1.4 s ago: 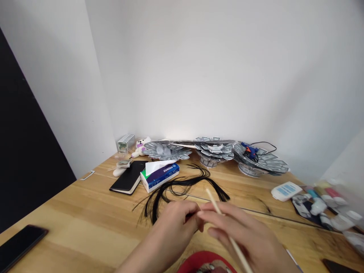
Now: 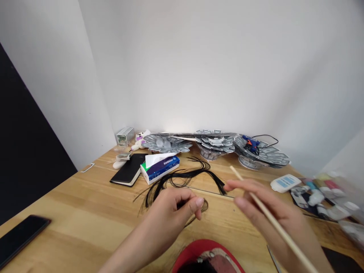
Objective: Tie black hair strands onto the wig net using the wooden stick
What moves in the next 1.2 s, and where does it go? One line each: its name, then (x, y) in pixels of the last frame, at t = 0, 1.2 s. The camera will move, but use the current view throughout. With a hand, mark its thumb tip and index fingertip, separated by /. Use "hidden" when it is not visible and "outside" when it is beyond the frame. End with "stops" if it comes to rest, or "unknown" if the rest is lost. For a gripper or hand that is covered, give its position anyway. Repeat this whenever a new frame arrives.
wooden stick: (273, 221) (242, 215)
right hand: (232, 191)/(225, 184) (202, 181)/(202, 191)

